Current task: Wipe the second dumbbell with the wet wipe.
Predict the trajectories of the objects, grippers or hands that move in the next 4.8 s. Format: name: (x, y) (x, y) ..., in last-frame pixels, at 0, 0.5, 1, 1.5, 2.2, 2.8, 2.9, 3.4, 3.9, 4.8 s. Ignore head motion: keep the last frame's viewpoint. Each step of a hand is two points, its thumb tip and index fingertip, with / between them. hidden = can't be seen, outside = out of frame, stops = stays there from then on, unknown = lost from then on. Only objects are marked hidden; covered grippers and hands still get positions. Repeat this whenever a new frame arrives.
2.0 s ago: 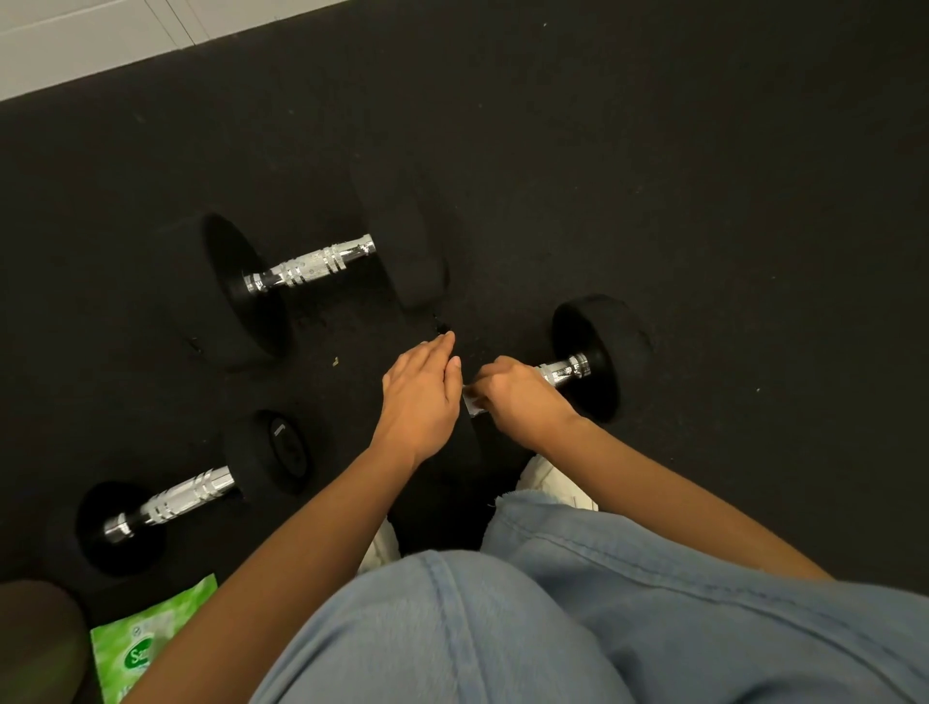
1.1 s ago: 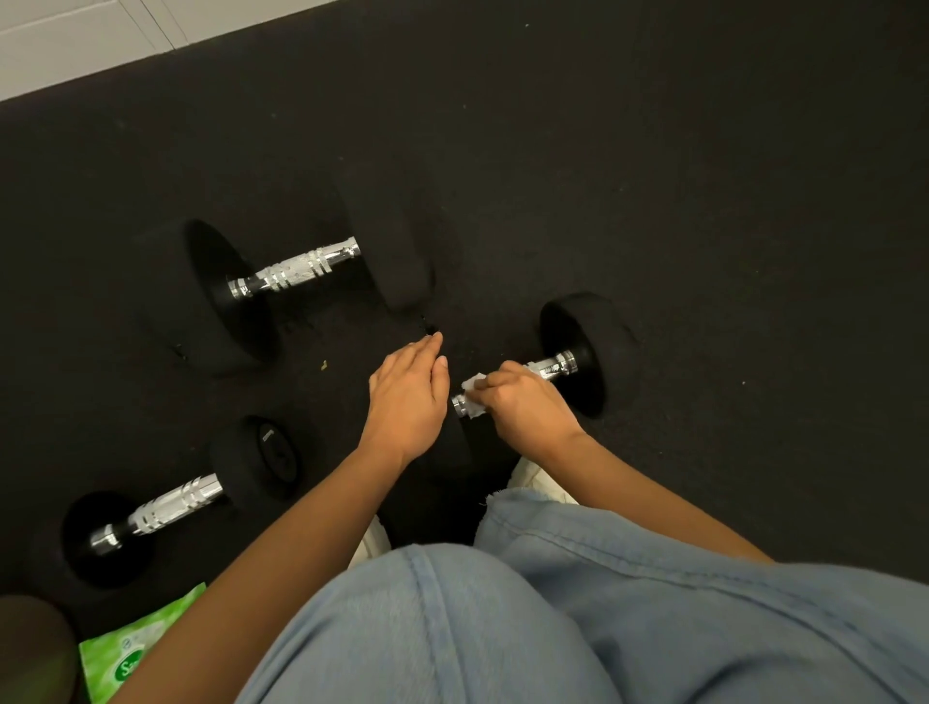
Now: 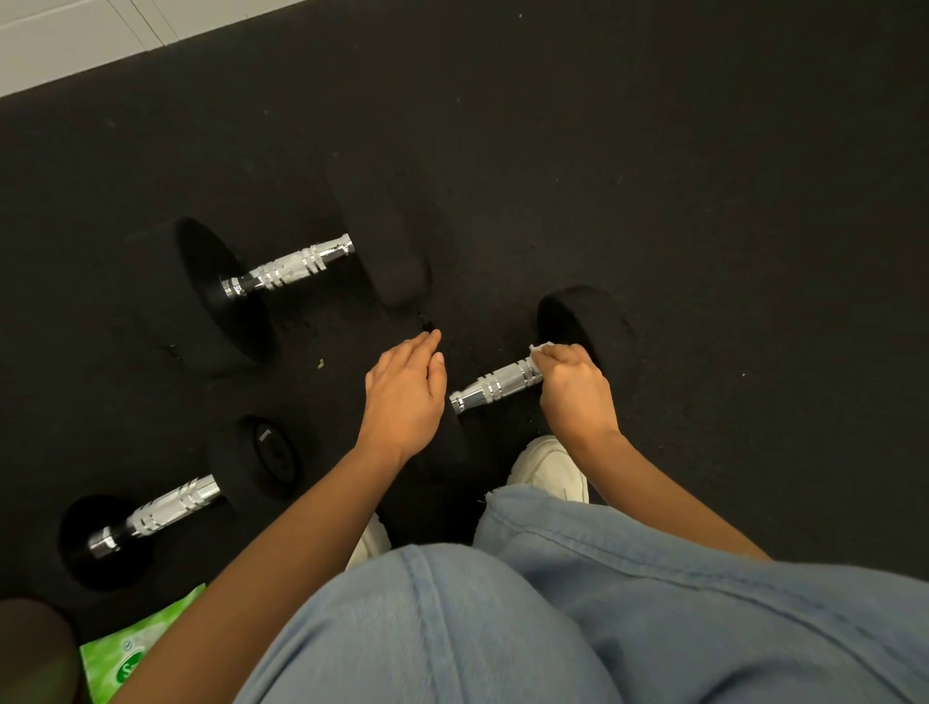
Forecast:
white wet wipe: (541, 353) (535, 355) (502, 366) (463, 385) (504, 365) (509, 362) (518, 358) (458, 389) (477, 386) (512, 381)
right hand: (554, 382)/(535, 344) (553, 376)/(533, 343) (514, 382)/(494, 360) (482, 401)/(454, 379) (516, 378)/(494, 358) (524, 381)/(503, 353) (537, 377)/(517, 350) (473, 394)/(452, 384) (477, 393)/(455, 381) (524, 385)/(509, 374)

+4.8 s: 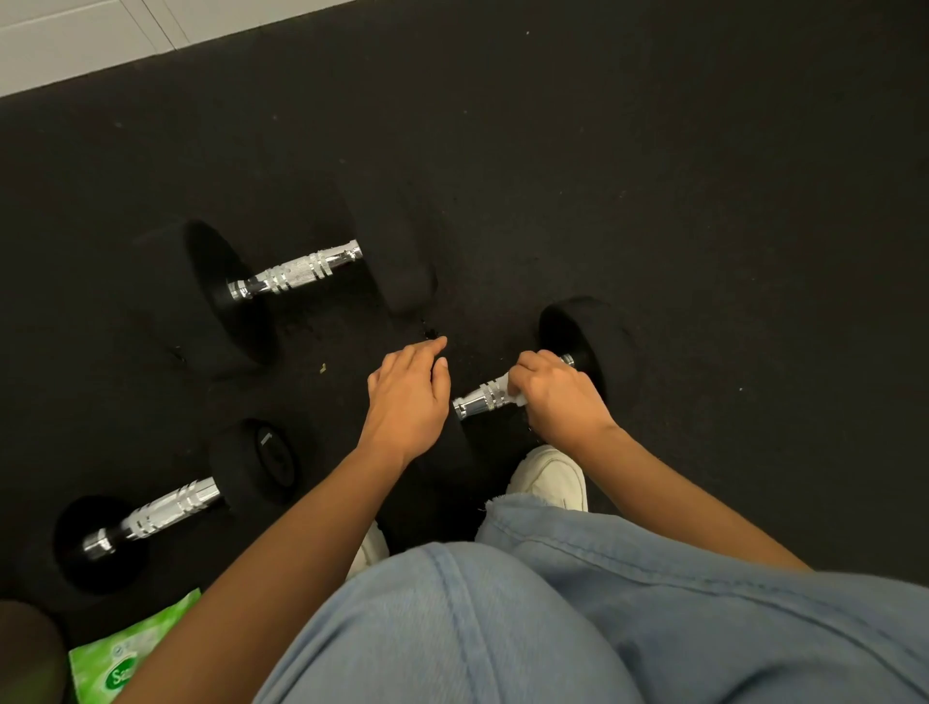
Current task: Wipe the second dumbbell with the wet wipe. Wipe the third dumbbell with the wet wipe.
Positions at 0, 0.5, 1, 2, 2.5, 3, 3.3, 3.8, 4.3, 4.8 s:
white wet wipe: (515, 390) (517, 382) (519, 373) (465, 402) (414, 311) (288, 286) (263, 274) (252, 268) (267, 270) (254, 277)
left hand: (440, 358)/(441, 331) (440, 357)/(445, 334) (440, 357)/(446, 336) (441, 357)/(444, 332) (307, 354)/(304, 313) (177, 311)/(168, 270) (183, 286)/(172, 253) (177, 239)/(174, 221) (168, 245)/(179, 233) (164, 243)/(180, 230)
right hand: (526, 394)/(511, 383) (553, 389)/(534, 351) (536, 374)/(520, 357) (471, 400)/(455, 388) (422, 304)/(406, 300) (284, 276)/(276, 268) (259, 262)/(244, 256) (254, 260)/(246, 254) (279, 267)/(265, 255) (261, 275)/(258, 276)

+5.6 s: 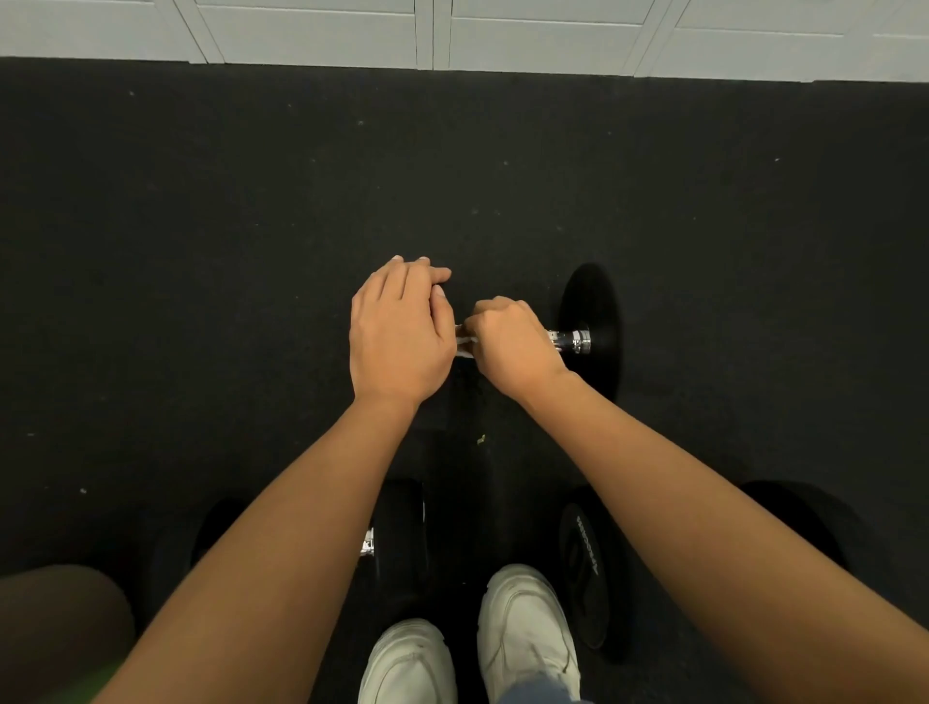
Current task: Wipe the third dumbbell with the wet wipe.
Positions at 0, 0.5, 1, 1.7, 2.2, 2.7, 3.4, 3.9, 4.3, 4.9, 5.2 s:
white wet wipe: (466, 341) (464, 343) (467, 344) (506, 283) (498, 323) hidden hidden hidden (523, 341) (519, 342) (520, 349)
left hand: (433, 291)/(437, 274) (432, 289)/(437, 273) (434, 289)/(439, 272) (498, 312)/(477, 252) (483, 320)/(507, 289) (476, 345)/(483, 334) (482, 339)/(489, 324) (495, 343)/(513, 321) (500, 347)/(523, 318) (493, 343)/(511, 320) (502, 356)/(515, 327)
right hand: (473, 342)/(462, 327) (471, 343)/(462, 335) (469, 345)/(457, 324) (498, 263)/(500, 258) (584, 271)/(586, 245) (608, 291)/(616, 255) (611, 297)/(618, 261) (610, 297)/(617, 263) (610, 301)/(617, 275) stops

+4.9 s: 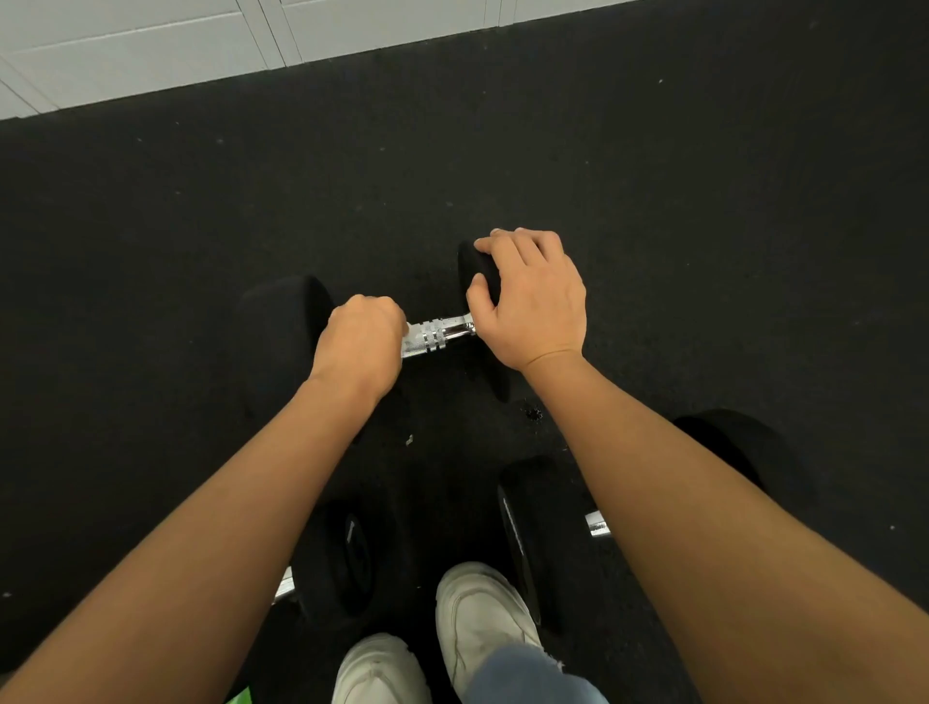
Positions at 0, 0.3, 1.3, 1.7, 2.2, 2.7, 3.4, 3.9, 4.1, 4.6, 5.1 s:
white wet wipe: (409, 337) (411, 344) (423, 357) (417, 352) hidden hidden hidden hidden hidden (421, 333) (420, 332)
left hand: (379, 345)/(398, 315) (391, 356)/(403, 322) (407, 367)/(418, 340) (400, 360)/(408, 332) (388, 348)/(389, 321) (391, 343)/(404, 317) (387, 340)/(402, 317) (366, 351)/(367, 324) (367, 348)/(375, 324) (399, 342)/(409, 316) (406, 335)/(414, 299)
right hand: (479, 273)/(484, 245) (477, 272)/(484, 242) (477, 269)/(484, 242) (478, 270)/(483, 242) (478, 272)/(485, 244) (477, 273)/(484, 244) (477, 270)/(484, 242) (478, 271)/(483, 244) (478, 269)/(483, 242) (492, 256)/(496, 236) (495, 256)/(499, 241)

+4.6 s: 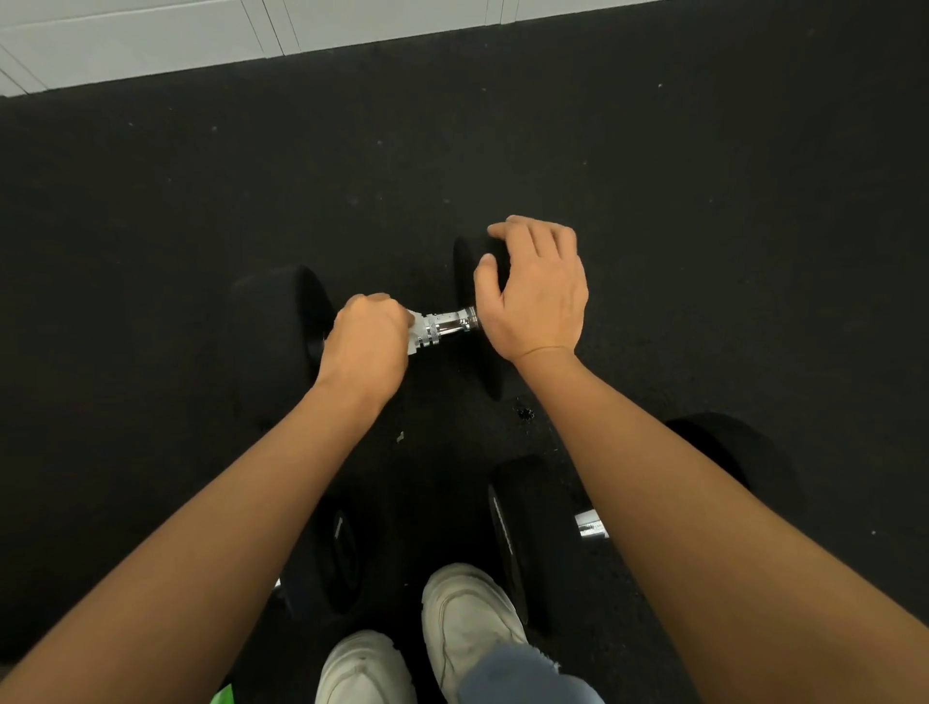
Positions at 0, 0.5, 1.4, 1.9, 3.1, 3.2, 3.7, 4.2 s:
white wet wipe: (415, 329) (414, 328) (415, 321) (433, 320) (448, 321) (452, 322) (443, 327) (445, 337)
left hand: (393, 338)/(403, 311) (400, 331)/(409, 295) (400, 320)/(412, 298) (423, 324)/(435, 298) (428, 330)/(450, 290) (431, 333)/(457, 294) (413, 362)/(445, 318) (405, 388)/(438, 342)

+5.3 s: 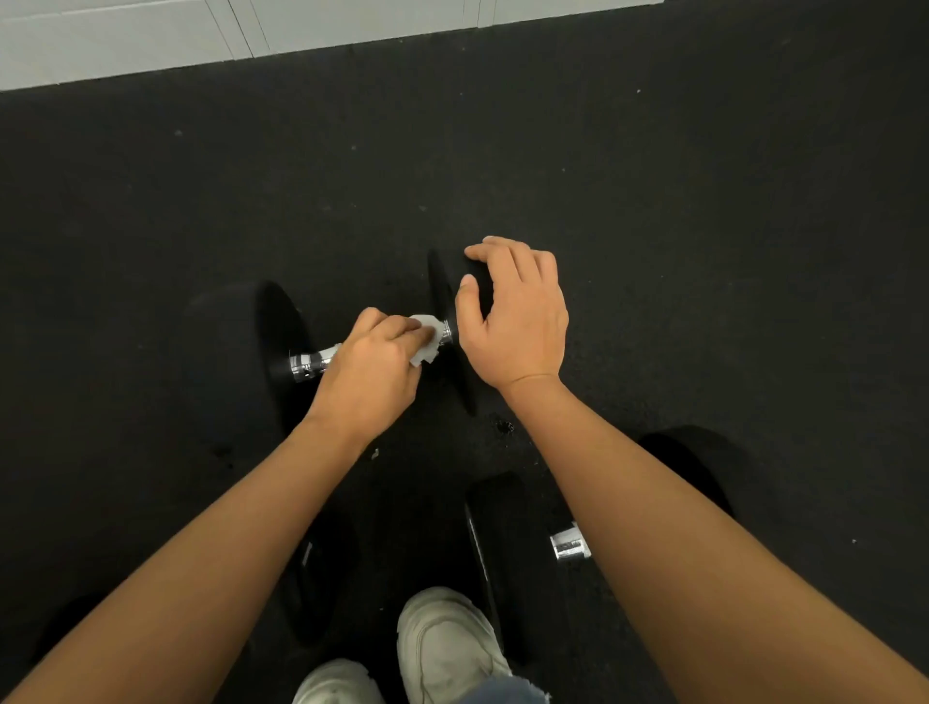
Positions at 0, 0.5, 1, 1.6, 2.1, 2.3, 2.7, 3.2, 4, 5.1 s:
white wet wipe: (428, 337) (434, 330) (426, 330) (440, 328) (427, 338) (411, 342) (422, 348) (433, 337) (390, 336) (392, 339)
left hand: (414, 359)/(426, 321) (419, 338)/(435, 304) (414, 337)/(422, 302) (427, 349)/(437, 310) (410, 366)/(430, 310) (383, 407)/(406, 339) (391, 409)/(420, 344) (419, 364)/(442, 303) (370, 348)/(391, 298) (257, 346)/(234, 289)
right hand: (469, 274)/(470, 252) (469, 276)/(471, 255) (470, 277)/(470, 256) (472, 275)/(471, 255) (470, 277)/(472, 256) (470, 276)/(470, 257) (469, 275)/(471, 255) (470, 276)/(469, 256) (467, 275)/(468, 253) (418, 351)/(407, 324)

